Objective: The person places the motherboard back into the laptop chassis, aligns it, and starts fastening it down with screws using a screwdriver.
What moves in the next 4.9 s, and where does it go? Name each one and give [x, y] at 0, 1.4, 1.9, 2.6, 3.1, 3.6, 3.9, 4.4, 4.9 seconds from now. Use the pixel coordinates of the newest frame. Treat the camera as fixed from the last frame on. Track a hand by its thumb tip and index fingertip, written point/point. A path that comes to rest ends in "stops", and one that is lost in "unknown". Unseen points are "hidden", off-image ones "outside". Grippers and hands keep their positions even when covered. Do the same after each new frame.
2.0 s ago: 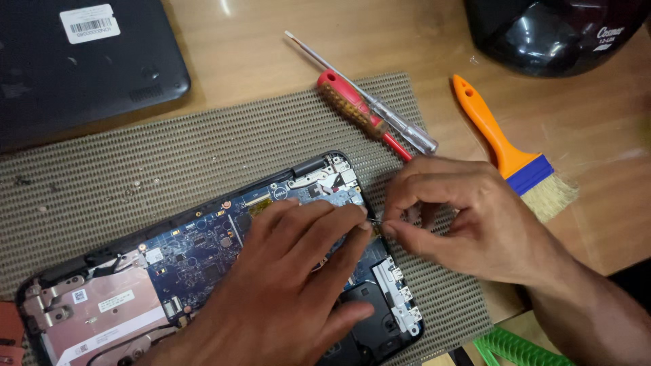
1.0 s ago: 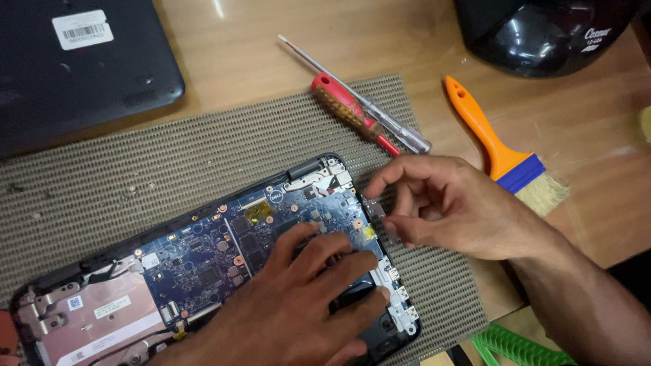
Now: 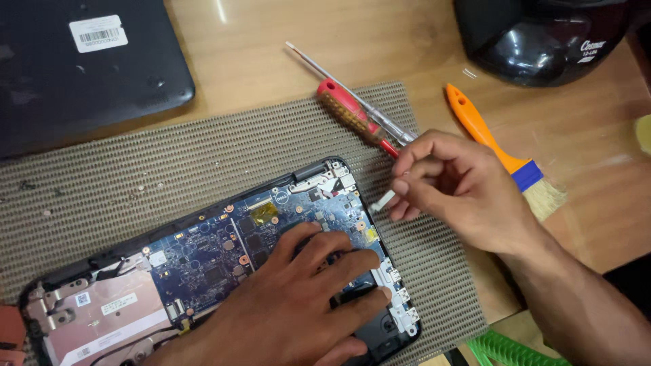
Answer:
small silver metal bracket: [384, 199] [380, 160] [394, 144] [245, 306] [16, 360] outside outside [118, 263] [215, 146]
copper heat sink plate: [9, 338] [9, 338] [9, 338] [9, 338] [9, 338] [9, 338] [9, 338] [9, 338] [12, 360]
left hand: [355, 351]/[382, 300] [366, 348]/[382, 304] outside/[410, 318] outside outside outside outside outside outside
right hand: [399, 191]/[399, 183] [407, 181]/[384, 153] [406, 170]/[398, 147] [286, 296]/[262, 281] [69, 344]/[58, 335] outside outside outside [241, 140]/[231, 141]

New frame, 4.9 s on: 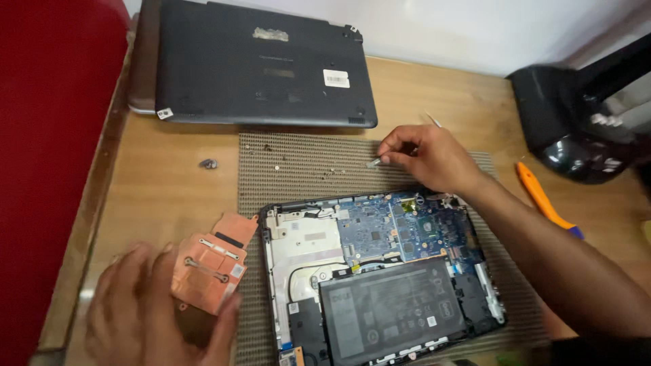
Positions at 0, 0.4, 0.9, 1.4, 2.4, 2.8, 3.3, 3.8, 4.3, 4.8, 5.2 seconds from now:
copper heat sink plate: [212, 266] [217, 262] [208, 244] [415, 209] [432, 211] [357, 133] [343, 142] [406, 190] [389, 201] [384, 212] [378, 207]
left hand: [238, 299]/[176, 259] [232, 307]/[189, 246] [208, 271]/[201, 255] [390, 241]/[418, 201] [436, 224]/[440, 223] [334, 153]/[340, 132] [322, 146]/[332, 136] [408, 229]/[415, 211] [395, 236]/[395, 206] [390, 248]/[393, 225] [389, 241]/[387, 215]
right hand: [388, 163]/[382, 161] [386, 172]/[377, 163] [438, 166]/[432, 153] [493, 171]/[464, 169] [457, 210]/[440, 198] [455, 180]/[448, 165] [388, 175]/[384, 162] [447, 191]/[433, 180] [450, 196]/[429, 172] [487, 167]/[479, 155] [481, 192]/[480, 174]

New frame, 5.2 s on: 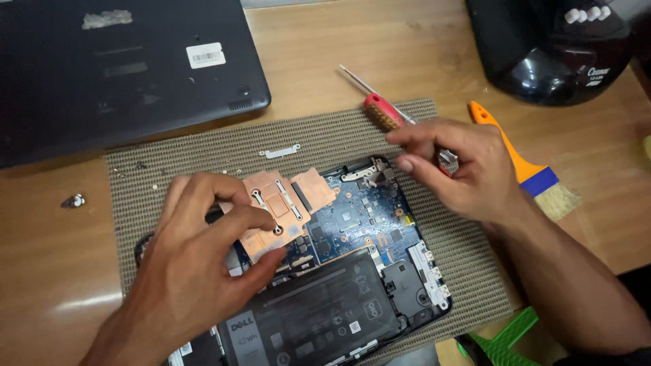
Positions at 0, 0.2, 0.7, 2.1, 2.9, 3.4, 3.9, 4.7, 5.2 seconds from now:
small silver metal bracket: [280, 151] [280, 151] [280, 151] [280, 151] [353, 148] [398, 188] [390, 201] [410, 187] [412, 197]
copper heat sink plate: [280, 208] [278, 207] [276, 203] [133, 136] [66, 286] [63, 297] [57, 317] stops
left hand: [286, 253]/[271, 227] [283, 249]/[269, 227] [281, 249]/[267, 228] [165, 187]/[124, 174] [83, 285]/[78, 301] unknown
right hand: [396, 167]/[392, 144] [406, 229]/[401, 225] [408, 287]/[422, 287] [335, 178]/[316, 163] [367, 168]/[351, 138] [407, 185]/[401, 164] [403, 196]/[393, 188] [430, 195]/[426, 188] [424, 211]/[418, 203]

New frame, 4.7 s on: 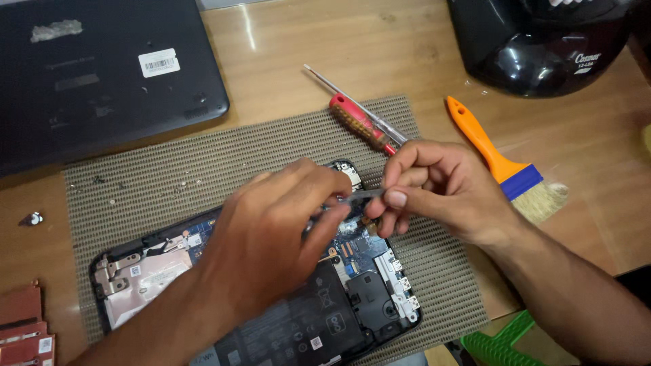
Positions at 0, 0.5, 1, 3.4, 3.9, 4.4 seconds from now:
small silver metal bracket: [364, 195] [365, 207] [353, 216] [378, 154] stops
left hand: [346, 214]/[345, 205] [336, 198]/[348, 207] [342, 215]/[342, 220] unknown
right hand: [388, 203]/[386, 195] [383, 220]/[378, 211] [369, 223]/[362, 209] [398, 153]/[375, 142] [400, 153]/[372, 142] [395, 152]/[371, 139]

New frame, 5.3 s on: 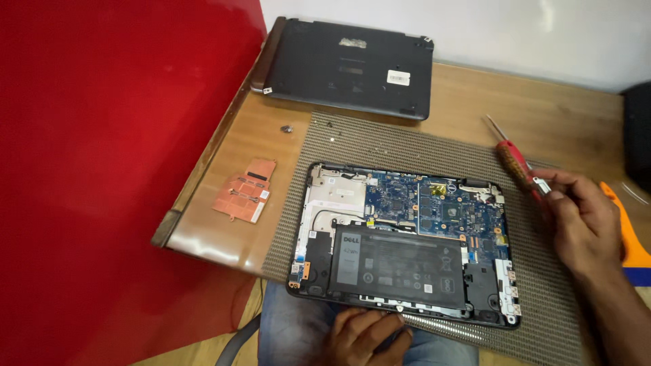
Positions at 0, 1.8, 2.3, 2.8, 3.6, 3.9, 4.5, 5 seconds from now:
small silver metal bracket: [542, 186] [524, 180] [512, 178] [513, 181] [475, 159] [440, 164] [426, 165] [415, 162]
right hand: [555, 200]/[538, 178] [540, 193]/[544, 185] [528, 191]/[524, 183] [524, 189]/[523, 177] [481, 178]/[481, 163] [455, 172]/[448, 162] [443, 175]/[437, 167] [429, 175]/[427, 163]

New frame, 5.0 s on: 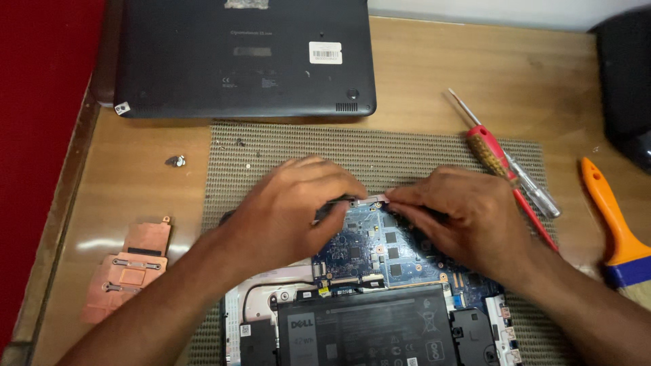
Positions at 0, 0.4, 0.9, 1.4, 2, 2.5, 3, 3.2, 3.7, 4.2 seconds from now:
small silver metal bracket: [370, 199] [375, 199] [391, 197] [402, 198] [403, 200] [397, 201] [398, 199] [398, 199] [418, 199] [400, 205]
left hand: [344, 210]/[367, 205] [358, 215]/[367, 206] [368, 203]/[379, 210] [385, 206]/[390, 211] [386, 206]/[388, 214] [364, 210]/[388, 201] [374, 211]/[389, 206] [380, 207]/[392, 204] [411, 201]/[410, 210] [356, 198]/[388, 197]
right hand: [392, 216]/[387, 199] [390, 215]/[389, 200] [434, 184]/[420, 171] [439, 187]/[416, 182] [426, 212]/[413, 205] [419, 218]/[411, 207] [418, 217]/[411, 207] [415, 214]/[412, 206] [437, 210]/[423, 198] [422, 207]/[413, 202]

